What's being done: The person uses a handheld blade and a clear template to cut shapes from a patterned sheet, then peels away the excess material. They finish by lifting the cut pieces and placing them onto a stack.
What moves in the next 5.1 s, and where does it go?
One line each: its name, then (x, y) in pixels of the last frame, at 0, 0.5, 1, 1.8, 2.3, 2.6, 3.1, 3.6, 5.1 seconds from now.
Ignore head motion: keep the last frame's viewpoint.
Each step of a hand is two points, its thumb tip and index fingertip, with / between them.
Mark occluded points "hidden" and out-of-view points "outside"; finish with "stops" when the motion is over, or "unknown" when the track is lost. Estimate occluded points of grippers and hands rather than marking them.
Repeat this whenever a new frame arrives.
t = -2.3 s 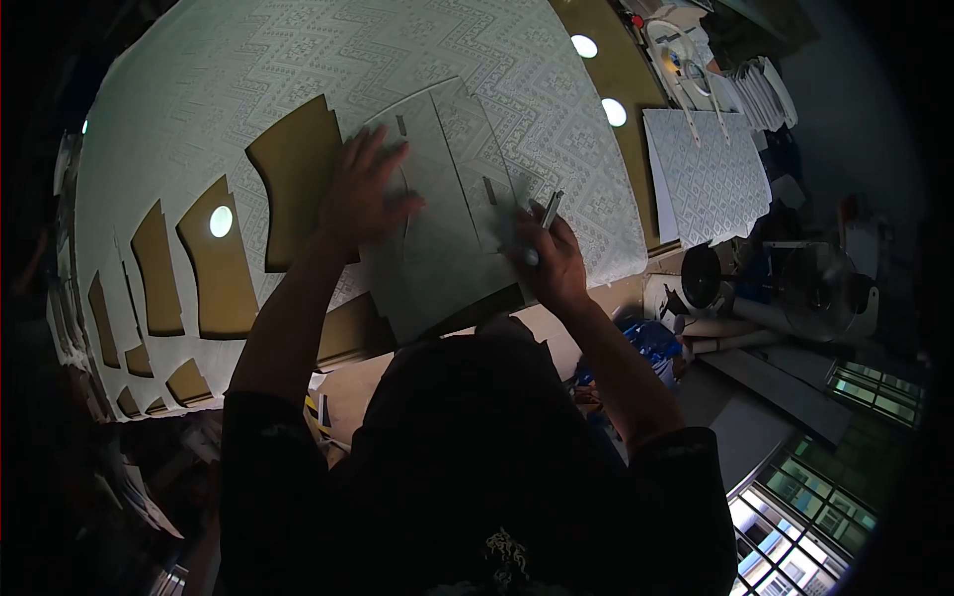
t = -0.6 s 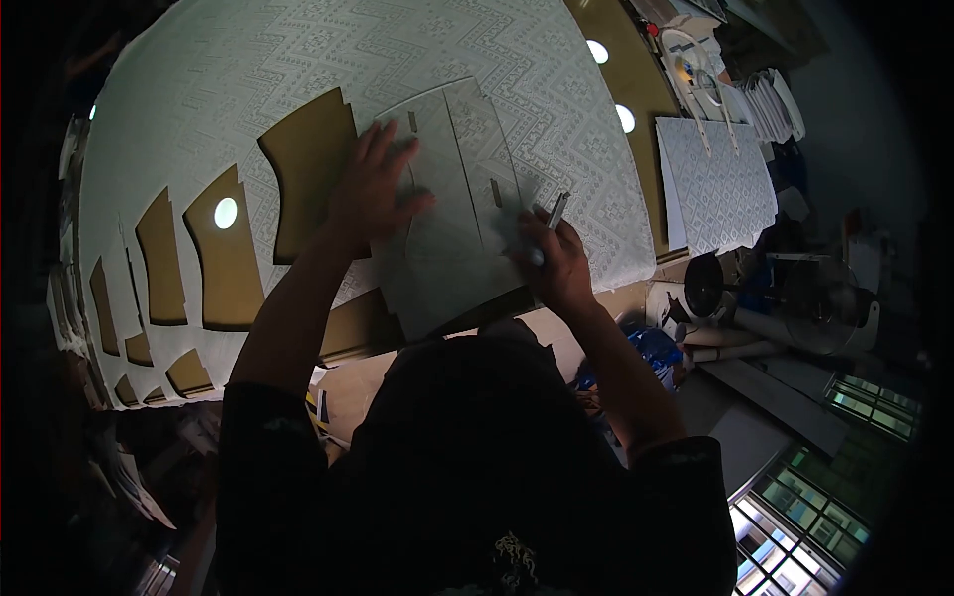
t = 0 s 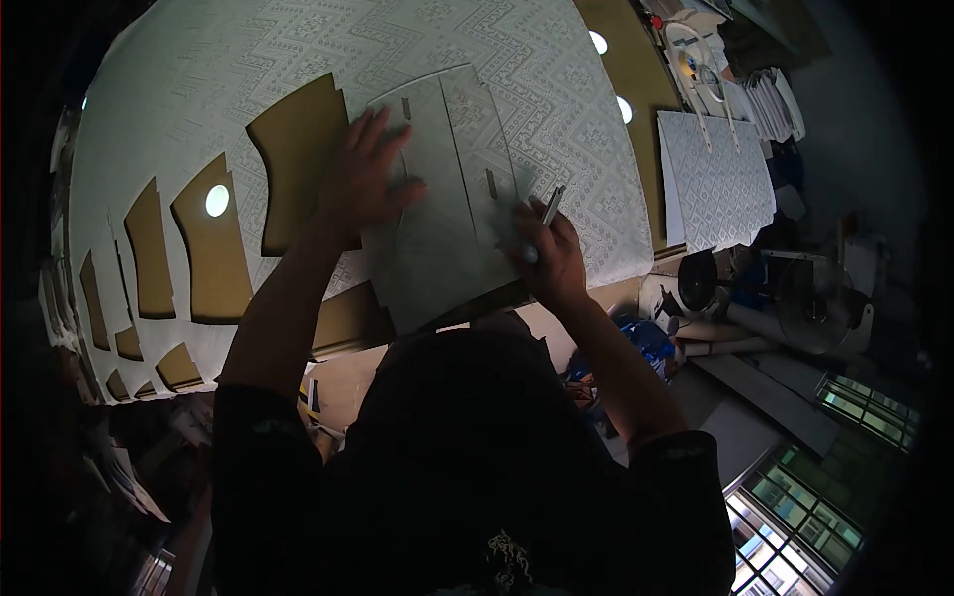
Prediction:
metal craft knife: (547, 221) (546, 220) (547, 220) (549, 220) (548, 219) (549, 220) (572, 267) (563, 230) (535, 218)
right hand: (509, 250)/(519, 223) (506, 250)/(520, 223) (507, 249)/(521, 222) (507, 250)/(521, 222) (507, 246)/(522, 220) (509, 248)/(523, 223) (547, 281)/(545, 266) (538, 253)/(537, 230) (502, 248)/(511, 227)

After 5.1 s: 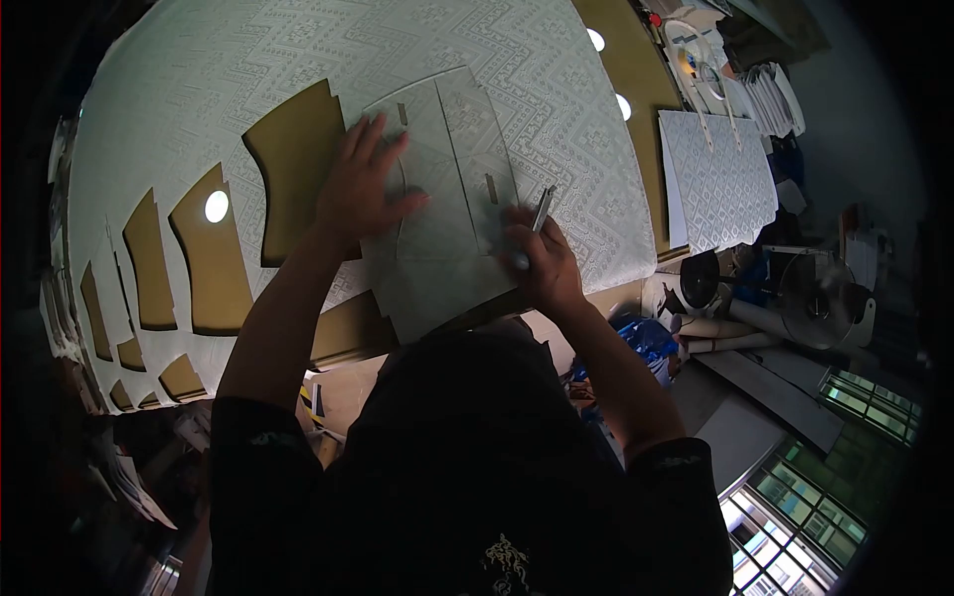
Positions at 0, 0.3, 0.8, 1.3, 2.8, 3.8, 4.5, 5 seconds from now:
metal craft knife: (537, 223) (536, 224) (536, 224) (537, 225) (535, 223) (567, 280) (552, 252) (545, 257)
left hand: (422, 198)/(404, 138) (421, 198)/(404, 138) (420, 198)/(404, 138) (420, 199)/(402, 137) (454, 222)/(444, 135) (446, 241)/(455, 131) stops
right hand: (503, 255)/(512, 234) (504, 255)/(512, 234) (506, 256)/(512, 236) (503, 258)/(510, 234) (505, 255)/(509, 231) (561, 287)/(562, 270) (546, 263)/(546, 252) (533, 265)/(531, 257)

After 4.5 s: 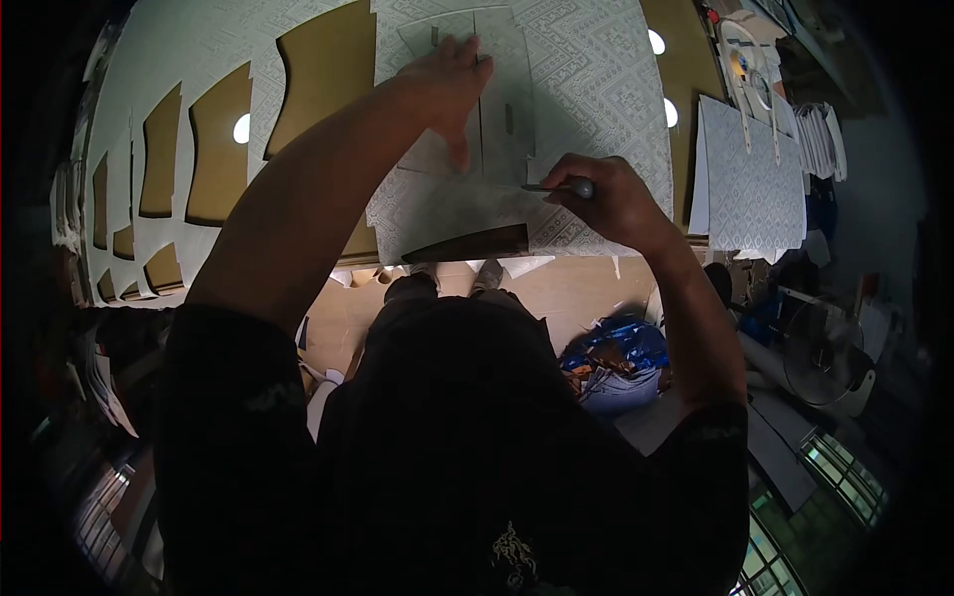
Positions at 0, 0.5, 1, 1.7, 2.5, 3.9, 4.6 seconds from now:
metal craft knife: (559, 188) (551, 194) (475, 226) (549, 207) (566, 184) (580, 165) (559, 166)
right hand: (551, 198)/(553, 186) (537, 200)/(536, 190) (465, 243)/(460, 221) (541, 201)/(551, 199) (553, 189)/(564, 180) (567, 176)/(570, 166) (548, 153)/(561, 153)

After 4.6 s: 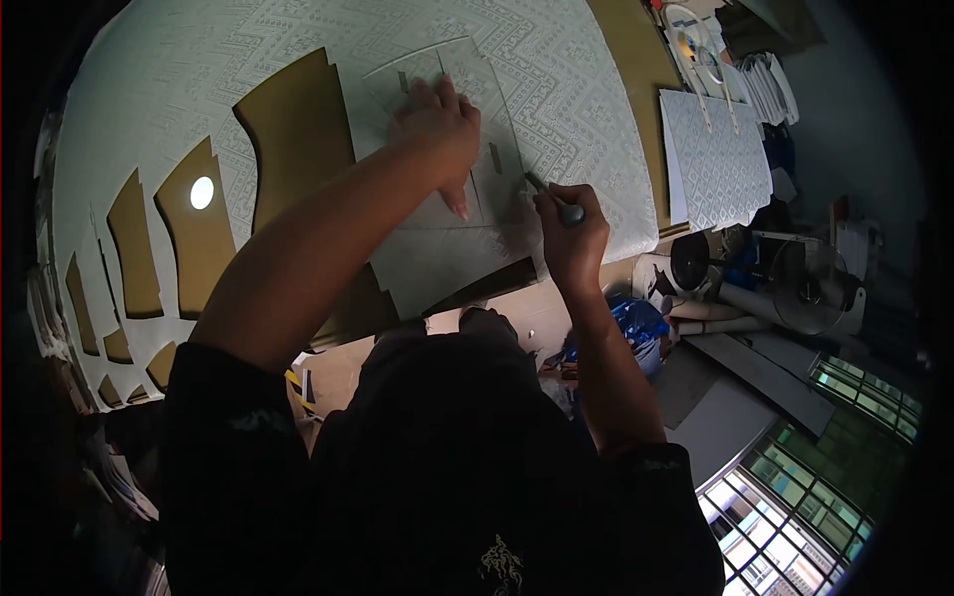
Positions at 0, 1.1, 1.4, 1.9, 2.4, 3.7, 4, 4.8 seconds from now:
metal craft knife: (553, 198) (521, 54) (512, 36) (517, 60) (496, 36) (381, 48) (371, 45) (362, 93)
clear plastic template: (450, 137) (453, 119) (458, 119) (457, 120) (444, 116) (447, 115) (445, 116) (436, 130)
left hand: (454, 210)/(455, 100) (454, 210)/(455, 102) (456, 206)/(456, 102) (454, 207)/(456, 101) (453, 208)/(458, 105) (465, 152)/(460, 101) (468, 146)/(459, 103) (485, 140)/(473, 103)
right hand: (541, 188)/(552, 184) (513, 60)/(515, 56) (513, 45)/(511, 39) (505, 63)/(510, 57) (485, 36)/(496, 34) (384, 58)/(379, 52) (376, 57)/(369, 51) (383, 92)/(369, 96)

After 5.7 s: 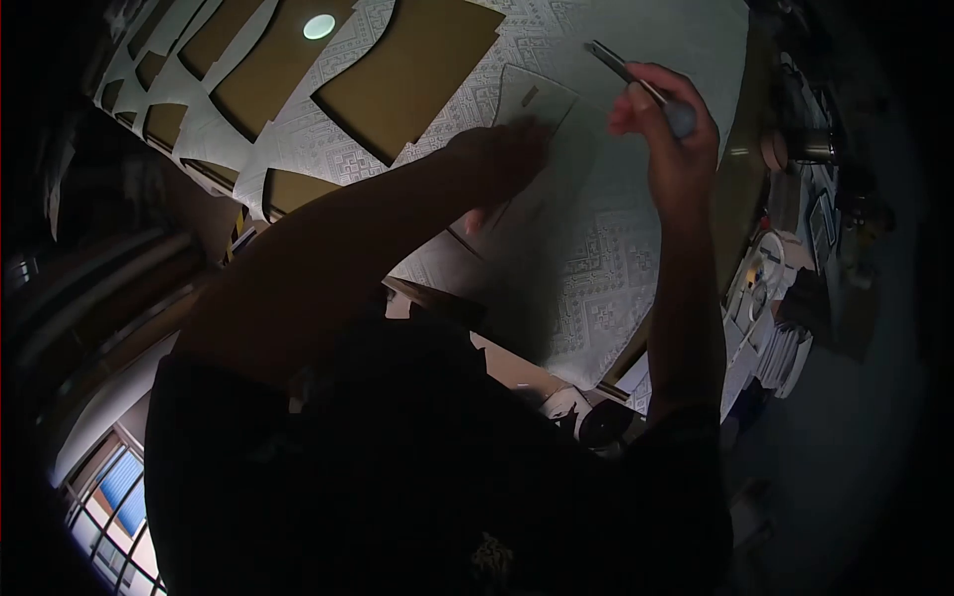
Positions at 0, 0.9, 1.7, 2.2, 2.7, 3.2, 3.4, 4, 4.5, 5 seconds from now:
metal craft knife: (638, 86) (544, 231) (660, 202) (632, 138) (481, 157) (469, 153) (461, 232) (491, 352) (519, 339) (552, 323)
clear plastic template: (510, 156) (522, 156) (634, 132) (620, 84) (595, 60) stops
white patterned cut panel: hidden (527, 168) (462, 137) (357, 110) outside outside stops
left hand: (486, 178)/(532, 144) (505, 200)/(476, 150) (441, 110)/(418, 96) (328, 96)/(330, 74) outside (274, 3)/outside (353, 169)/(374, 149) (454, 311)/(481, 305) (460, 318)/(480, 293) (406, 263)/(423, 224)
right hand: (627, 98)/(620, 78) (506, 262)/(527, 232) (624, 202)/(646, 194) (597, 143)/(615, 130) (444, 167)/(466, 142) (428, 164)/(457, 133) (430, 241)/(448, 219) (487, 345)/(499, 349) (509, 330)/(522, 326) (531, 321)/(549, 313)

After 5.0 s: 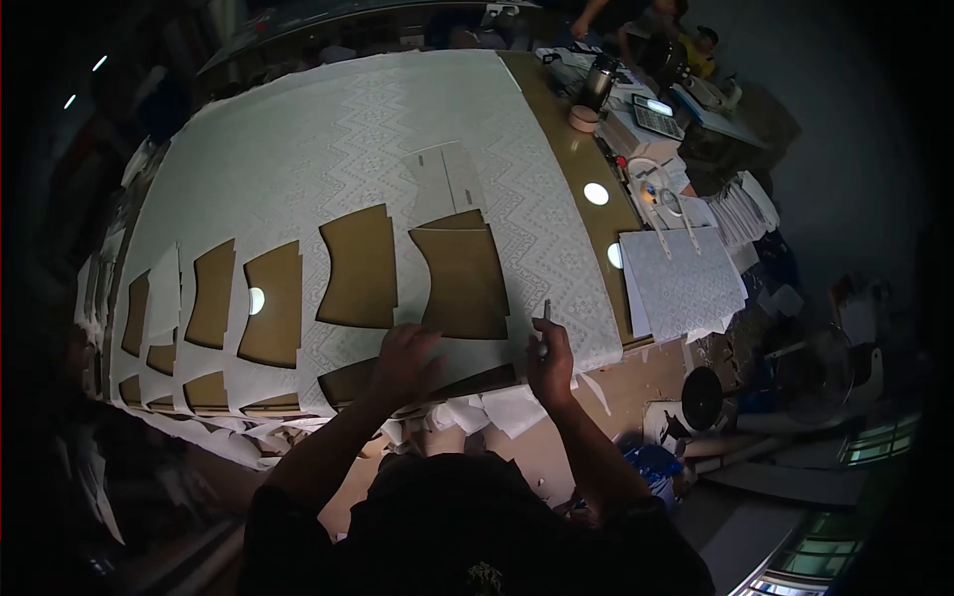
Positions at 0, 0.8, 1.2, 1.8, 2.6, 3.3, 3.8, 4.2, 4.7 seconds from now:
metal craft knife: (544, 328) (402, 171) (283, 277) (321, 317) (295, 358) (179, 299) (164, 236) (164, 242) (149, 271)
clear plastic template: (446, 185) (371, 161) (299, 160) stops
large white patterned sheet: (350, 171) (233, 205) (219, 219) (246, 225) (239, 217) (269, 205) stops
white patterned cut panel: (164, 294) (164, 294) (164, 294) (164, 294) (164, 294) (164, 294) (166, 290) (165, 296) (139, 320)
stack of white cut panels: (164, 298) (164, 298) (164, 298) (164, 298) (164, 298) (164, 298) (166, 294) (163, 301) (138, 325)
left hand: (441, 364)/(433, 334) (310, 355)/(291, 330) (303, 358)/(288, 339) (355, 483)/(352, 469) (248, 505)/(244, 490) (149, 342)/(153, 346) (158, 331)/(160, 331) (155, 317)/(160, 317) (122, 349)/(126, 344)
right hand: (535, 340)/(535, 323) (378, 194)/(390, 173) (278, 301)/(278, 283) (319, 340)/(311, 322) (296, 373)/(289, 361) (180, 319)/(176, 308) (163, 264)/(160, 248) (162, 268)/(159, 251) (144, 302)/(147, 279)

